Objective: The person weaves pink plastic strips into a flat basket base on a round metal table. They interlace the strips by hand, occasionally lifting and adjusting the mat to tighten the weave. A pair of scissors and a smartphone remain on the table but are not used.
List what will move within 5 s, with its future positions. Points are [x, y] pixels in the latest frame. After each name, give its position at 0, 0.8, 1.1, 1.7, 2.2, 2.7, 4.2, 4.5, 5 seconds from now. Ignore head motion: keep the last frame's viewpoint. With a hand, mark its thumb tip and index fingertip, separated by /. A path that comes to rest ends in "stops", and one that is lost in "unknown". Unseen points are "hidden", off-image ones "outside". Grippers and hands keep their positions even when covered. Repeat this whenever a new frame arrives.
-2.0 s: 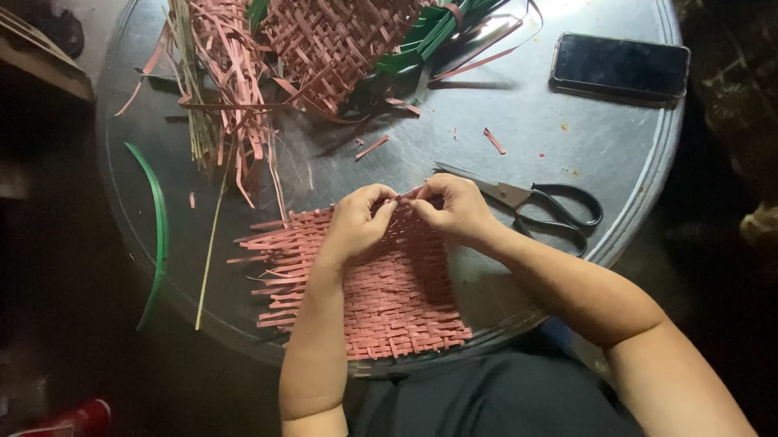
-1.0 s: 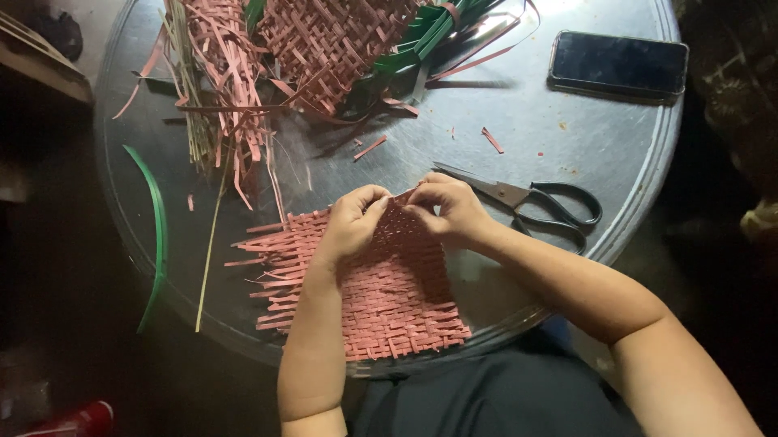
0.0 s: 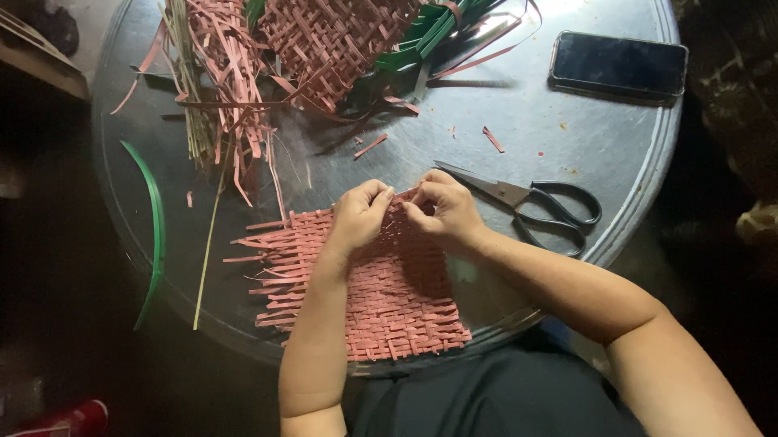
left hand: [391, 191]/[393, 201] [399, 196]/[403, 208] [396, 200]/[404, 200] [389, 198]/[393, 188] [389, 196]/[388, 191] [390, 197]/[387, 192] [393, 210]/[400, 203] stops
right hand: [405, 205]/[413, 207] [416, 210]/[420, 211] [414, 205]/[419, 206] [418, 189]/[421, 192] [407, 192]/[408, 192] [399, 191]/[407, 193] [410, 200]/[413, 206] [411, 201]/[415, 205] [411, 206]/[413, 207]

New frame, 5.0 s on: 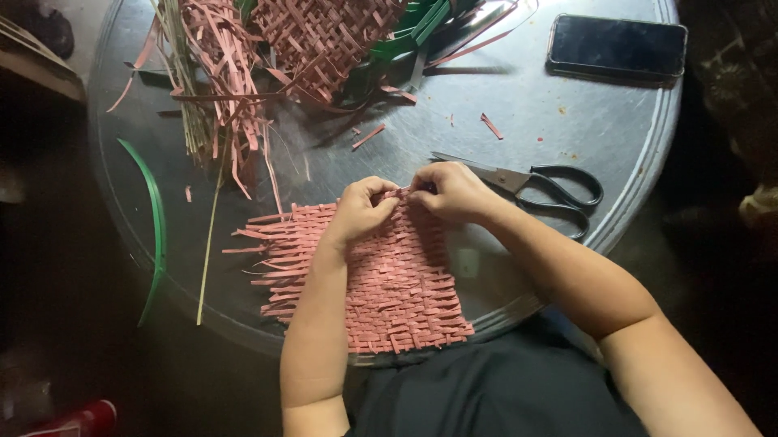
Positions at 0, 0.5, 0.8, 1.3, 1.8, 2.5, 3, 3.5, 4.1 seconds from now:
right hand: [412, 197]/[414, 198] [414, 196]/[419, 198] [415, 197]/[419, 199] [412, 199]/[416, 201] [412, 200]/[412, 200] [428, 199]/[428, 199] [427, 196]/[429, 199] [423, 186]/[424, 175] [421, 195]/[422, 189]

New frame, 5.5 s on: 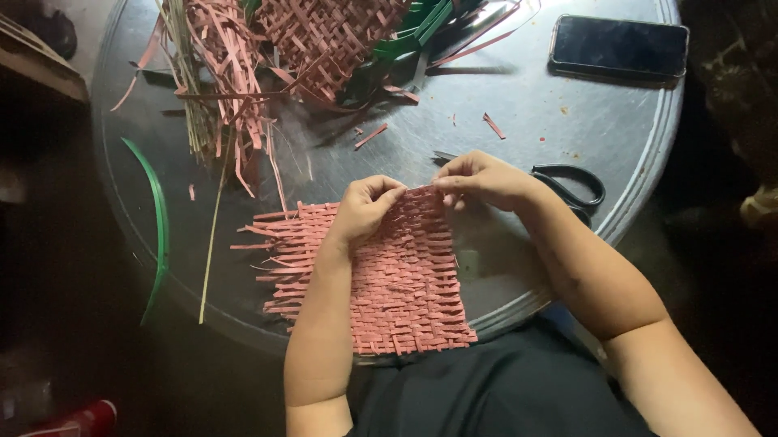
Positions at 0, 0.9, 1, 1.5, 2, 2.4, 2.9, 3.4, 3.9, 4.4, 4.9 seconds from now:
pink woven mat with fringed edge: [382, 272] [381, 273] [380, 273] [384, 275] [362, 222] [356, 208] [352, 228] [380, 242] [405, 155] [350, 205] [354, 247]
left hand: [404, 190]/[410, 191] [408, 196]/[412, 192] [411, 203]/[414, 193] [404, 198]/[404, 164] [164, 310]/[184, 293] [248, 268]/[232, 246] [308, 277]/[281, 259] [317, 242]/[309, 234] [274, 242]/[275, 228] [360, 288]/[342, 251] [308, 275]/[303, 252]
right hand: [434, 184]/[430, 191] [424, 196]/[436, 192] [422, 198]/[434, 192] [421, 198]/[424, 196] [448, 157]/[446, 157] [461, 149]/[454, 144] [466, 194]/[417, 172] [434, 222]/[417, 217] [478, 177]/[473, 152] [384, 304]/[345, 258] [424, 210]/[424, 154]

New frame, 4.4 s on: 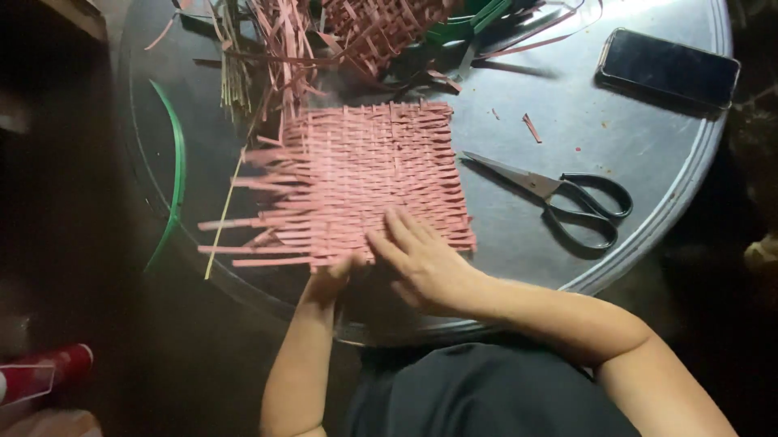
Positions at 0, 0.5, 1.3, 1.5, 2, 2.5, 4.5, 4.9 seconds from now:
pink woven mat with fringed edge: [374, 185] [378, 225] [401, 247] [402, 246] [407, 243] [407, 249] hidden [278, 185]
left hand: [368, 270]/[355, 230] [325, 247]/[322, 223] [432, 246]/[409, 198] [430, 247]/[409, 197] [428, 248]/[407, 201] [325, 238]/[307, 218] unknown
right hand: [396, 288]/[367, 236] [457, 199]/[465, 143] [434, 254]/[427, 198] [431, 259]/[429, 197] [431, 239]/[426, 187] [463, 197]/[465, 157] [311, 239]/[306, 199] [441, 163]/[445, 134]

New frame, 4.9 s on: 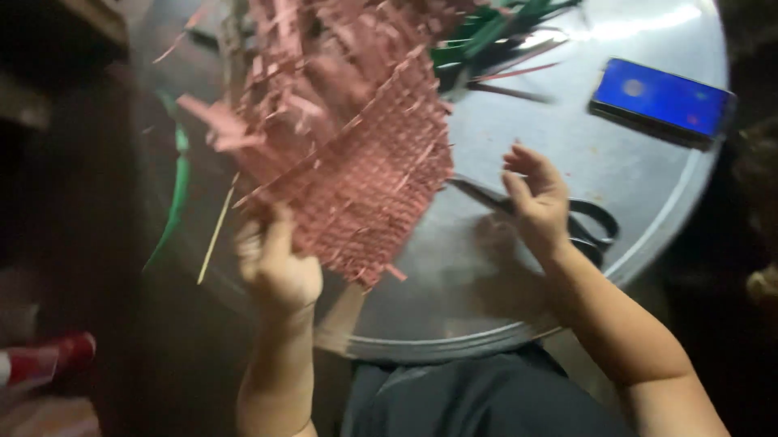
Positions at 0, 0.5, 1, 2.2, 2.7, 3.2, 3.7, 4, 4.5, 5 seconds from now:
pink woven mat with fringed edge: [355, 170] [431, 178] [409, 171] [421, 264] [422, 269] [422, 273] [427, 272] [427, 272] [418, 273] [417, 271]
left hand: [283, 197]/[288, 198] [341, 182]/[344, 174] [322, 188]/[320, 182] [466, 191]/[474, 184] [472, 205]/[475, 186] [470, 202]/[473, 185] [481, 204]/[478, 159] [479, 205]/[482, 193] [479, 204]/[484, 197] [465, 202]/[478, 198]
right hand: [504, 175]/[514, 147] [531, 192]/[543, 152] [536, 184]/[540, 157] [532, 151]/[515, 153] [516, 192]/[510, 197] [520, 191]/[509, 179] [548, 198]/[513, 173] [546, 211]/[511, 175] [585, 171]/[581, 153] [490, 211]/[490, 199]

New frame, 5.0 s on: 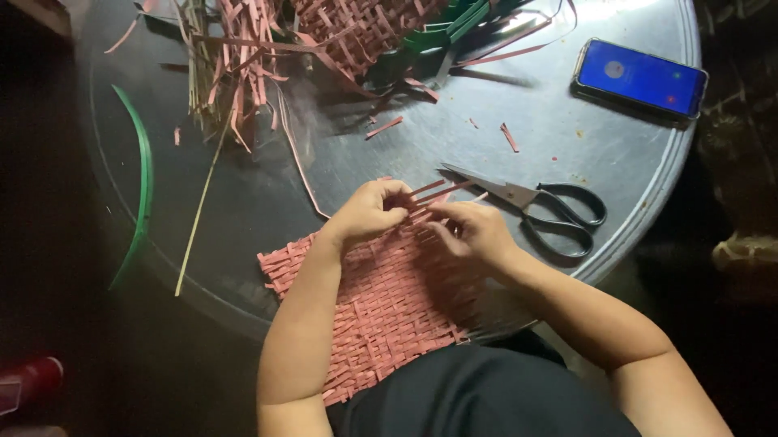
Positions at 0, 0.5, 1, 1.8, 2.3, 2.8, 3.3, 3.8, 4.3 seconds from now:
left hand: [404, 214]/[417, 208] [391, 201]/[410, 178] [398, 194]/[414, 180] [396, 195]/[405, 180] [392, 204]/[394, 189] [381, 213]/[390, 183] [377, 219]/[390, 180] [376, 218]/[391, 183] [381, 221]/[392, 187]
right hand: [429, 221]/[427, 208] [435, 207]/[428, 199] [423, 227]/[405, 226] [433, 233]/[409, 236] [424, 239]/[407, 236] [425, 238]/[404, 236] [414, 230]/[408, 227] [426, 226]/[408, 225] [410, 242]/[405, 239]

